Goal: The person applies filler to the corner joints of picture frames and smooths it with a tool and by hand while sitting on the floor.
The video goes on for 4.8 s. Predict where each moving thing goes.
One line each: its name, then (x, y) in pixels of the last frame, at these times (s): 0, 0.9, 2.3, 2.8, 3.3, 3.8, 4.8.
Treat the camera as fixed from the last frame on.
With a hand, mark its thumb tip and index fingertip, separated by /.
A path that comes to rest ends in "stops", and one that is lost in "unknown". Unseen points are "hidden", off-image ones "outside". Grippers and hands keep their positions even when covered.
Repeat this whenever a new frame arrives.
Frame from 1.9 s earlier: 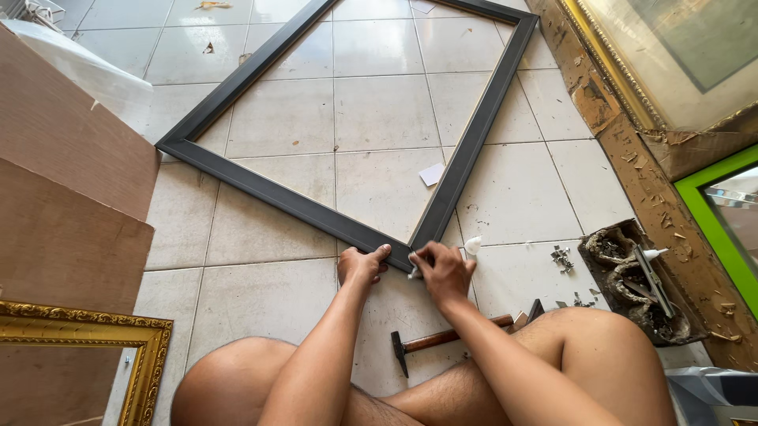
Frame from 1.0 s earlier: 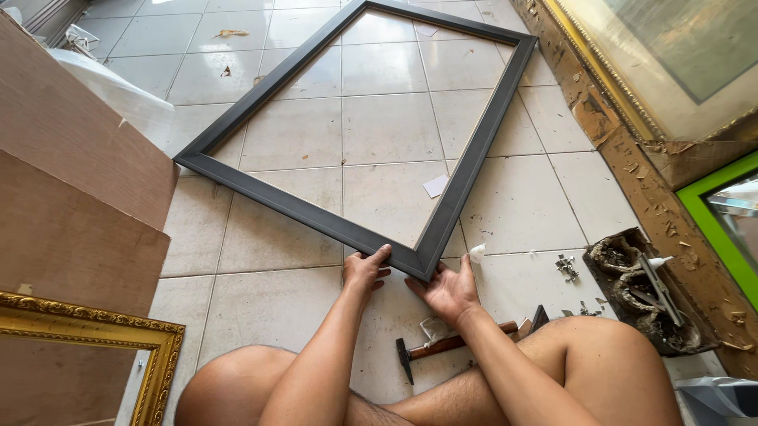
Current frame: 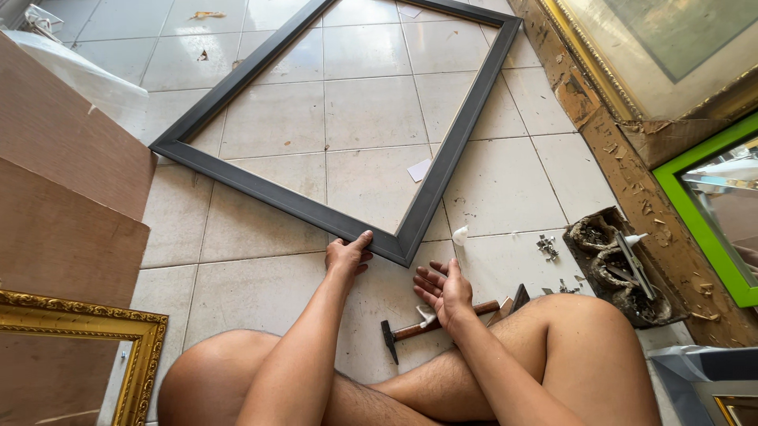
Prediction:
black and gold picture frame: (352, 112) (352, 110) (354, 113) (354, 111) (355, 109) (358, 109) outside
left hand: (372, 231)/(359, 243) (373, 231)/(361, 243) (373, 232)/(359, 244) (373, 232)/(359, 244) (374, 229)/(362, 240) (375, 227)/(363, 238) outside/(400, 23)
right hand: (455, 258)/(431, 263) (452, 237)/(428, 236) (464, 257)/(447, 258) (449, 257)/(453, 257) (455, 240)/(432, 242) (442, 232)/(415, 237) (485, 62)/outside

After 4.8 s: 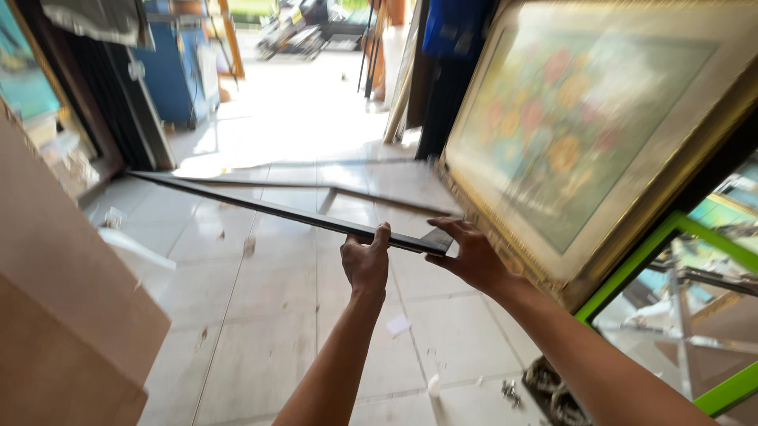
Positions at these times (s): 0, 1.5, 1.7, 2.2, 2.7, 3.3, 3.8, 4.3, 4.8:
black and gold picture frame: (320, 211) (374, 60) (391, 44) (437, 81) (378, 186) (361, 251) (334, 278) (335, 284) (338, 288)
left hand: (390, 225)/(377, 239) (437, 93)/(407, 12) (431, 90)/outside (411, 134)/(441, 49) (344, 229)/(330, 186) (329, 319)/(337, 323) (319, 379)/(311, 381) (323, 400)/(313, 405) outside/(336, 407)
right hand: (427, 260)/(429, 222) outside outside outside (505, 120)/(497, 123) (413, 302)/(423, 291) (380, 364)/(384, 366) (386, 394)/(393, 401) outside

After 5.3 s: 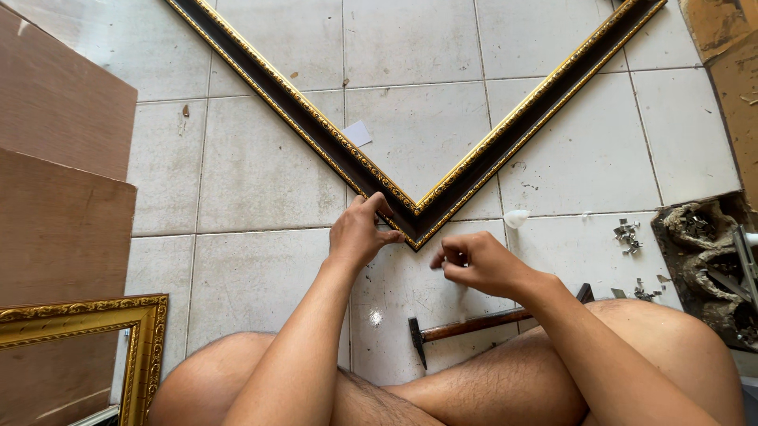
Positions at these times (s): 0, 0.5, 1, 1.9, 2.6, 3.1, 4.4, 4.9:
small white rag: (456, 258) (457, 264) (453, 256) (450, 258) (452, 248) (451, 249) (438, 243) (440, 251)
left hand: (403, 239)/(391, 219) (403, 240)/(372, 187) (402, 240)/(370, 173) stops
right hand: (446, 267)/(461, 273) (446, 241)/(454, 243) (443, 244)/(452, 246) (442, 241)/(450, 244) (442, 244)/(450, 246) (438, 235)/(430, 229) (422, 239)/(415, 232) (423, 234)/(414, 226)

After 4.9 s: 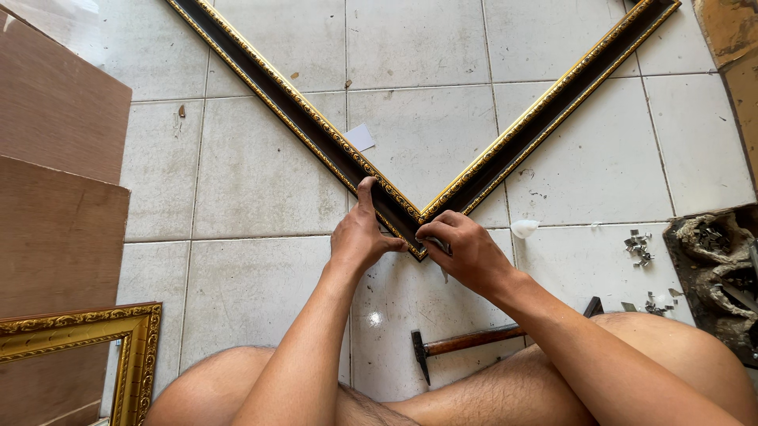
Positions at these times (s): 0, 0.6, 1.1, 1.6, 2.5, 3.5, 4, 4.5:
black and gold picture frame: (396, 35) (396, 35) (398, 32) (395, 31) (408, 13) outside outside outside
small white rag: (443, 260) (485, 303) (498, 306) (485, 300) (588, 269) (612, 280) (625, 285) hidden
small white glue bottle: (523, 228) (523, 228) (523, 228) (523, 228) (523, 228) (577, 221) outside hidden
left hand: (403, 249)/(374, 181) (404, 250)/(374, 180) (326, 137)/(349, 190) (391, 212)/(392, 178) (435, 227)/(419, 190) (508, 180)/(468, 145) (670, 5)/outside unknown
right hand: (425, 241)/(417, 234) (440, 252)/(459, 277) (440, 259)/(457, 285) (456, 234)/(455, 246) (555, 250)/(558, 255) (549, 207)/(538, 204) (713, 88)/(671, 98) unknown

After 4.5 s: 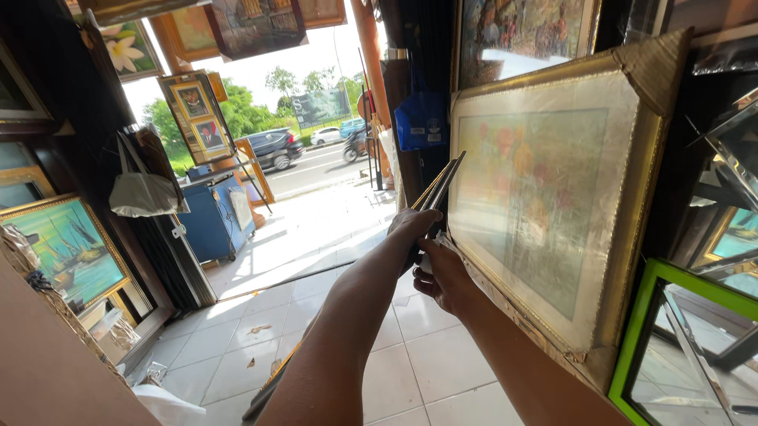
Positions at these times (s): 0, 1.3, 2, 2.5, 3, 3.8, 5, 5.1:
black and gold picture frame: (373, 266) (253, 217) (236, 227) (276, 205) (319, 195) (302, 250) (311, 330) (313, 337)
small white glue bottle: (426, 263) hidden hidden (368, 256) (407, 243) (374, 293) (366, 379) (368, 386)
left hand: (443, 218)/(422, 225) (280, 153)/(268, 180) (247, 157)/(233, 172) (283, 144)/(272, 158) (329, 162)/(315, 165) (277, 256)/(264, 254) (280, 382)/(263, 377) (283, 392)/(269, 384)
right hand: (416, 241)/(417, 248) (278, 251)/(310, 270) (252, 285)/(280, 288) (333, 245)/(361, 252) (374, 229)/(403, 237) (342, 292)/(374, 288) (344, 387)/(369, 369) (347, 395)/(371, 377)

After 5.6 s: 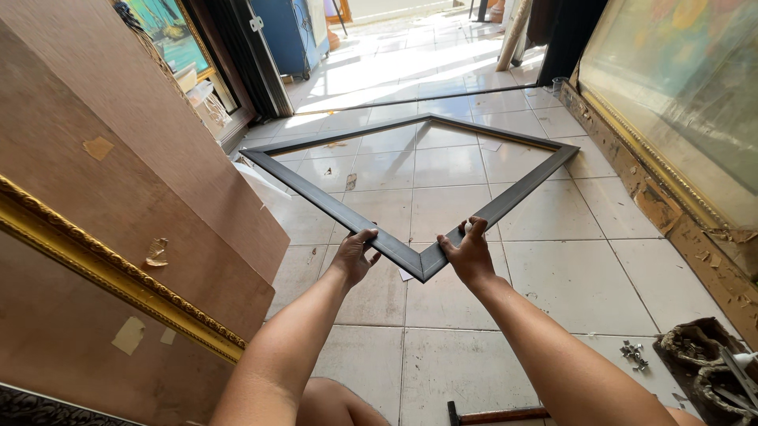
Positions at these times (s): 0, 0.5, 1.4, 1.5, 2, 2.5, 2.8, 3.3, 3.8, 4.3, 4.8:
black and gold picture frame: (415, 178) (419, 190) (434, 216) stops
small white glue bottle: (467, 227) (470, 254) (527, 319) (538, 323) (529, 329) stops
small metal corner fastener: hidden hidden hidden hidden hidden hidden (624, 354) (603, 332) (476, 309) (467, 322) (467, 322)
left hand: (380, 230)/(368, 222) (392, 263)/(382, 255) (415, 310)/(404, 308) (421, 310)/(410, 316) (428, 327)/(406, 330) (468, 383)/(456, 335) (478, 388)/(476, 350) (464, 381)/(464, 344) (462, 367)/(460, 332) stops
right hand: (441, 235)/(466, 222) (448, 264)/(469, 251) (524, 330)/(529, 317) (534, 331)/(541, 319) (522, 336)/(530, 319) (604, 341)/(597, 332) (619, 346)/(631, 350) (604, 312)/(609, 313) (477, 315)/(474, 306) (470, 324)/(466, 298) (471, 323)/(469, 295)

